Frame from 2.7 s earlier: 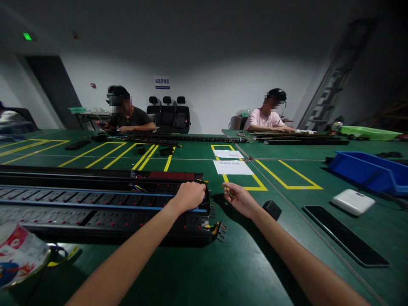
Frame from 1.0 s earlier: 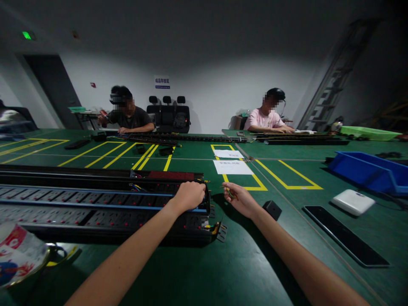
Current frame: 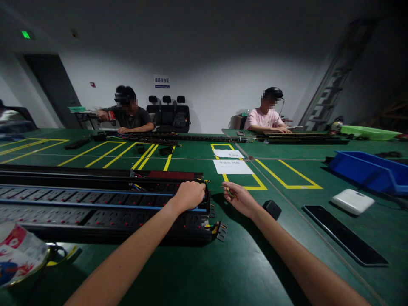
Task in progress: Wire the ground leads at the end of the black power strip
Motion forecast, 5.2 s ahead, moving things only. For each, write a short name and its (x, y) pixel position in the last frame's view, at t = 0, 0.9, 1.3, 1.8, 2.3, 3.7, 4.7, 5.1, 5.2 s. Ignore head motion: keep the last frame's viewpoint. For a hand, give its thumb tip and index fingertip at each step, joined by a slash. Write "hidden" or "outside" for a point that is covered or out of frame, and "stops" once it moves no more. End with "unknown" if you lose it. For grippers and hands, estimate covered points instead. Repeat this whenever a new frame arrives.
right hand: (225, 184)/(223, 183) (225, 184)/(223, 184) (216, 191)/(214, 188) (214, 195)/(211, 191) (219, 189)/(220, 187) (211, 182)/(210, 181) stops

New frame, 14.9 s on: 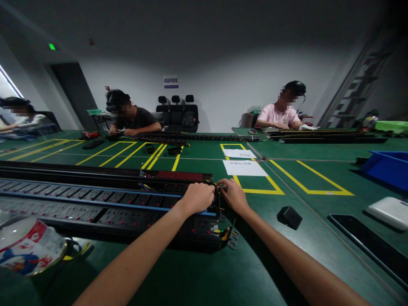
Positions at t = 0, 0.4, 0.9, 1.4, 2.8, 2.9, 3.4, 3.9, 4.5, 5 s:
small black plastic end cap: (289, 218) (289, 218) (289, 218) (289, 218) (289, 218) (289, 218) (289, 218) (282, 211) (274, 205) (261, 199)
right hand: (220, 186)/(218, 185) (222, 186)/(217, 186) (223, 185)/(219, 184) (222, 186)/(222, 187) (218, 183)/(220, 190) (218, 183)/(220, 190) (234, 180)/(232, 182) (274, 198)/(283, 203) (269, 202)/(276, 209) (257, 203)/(254, 194)

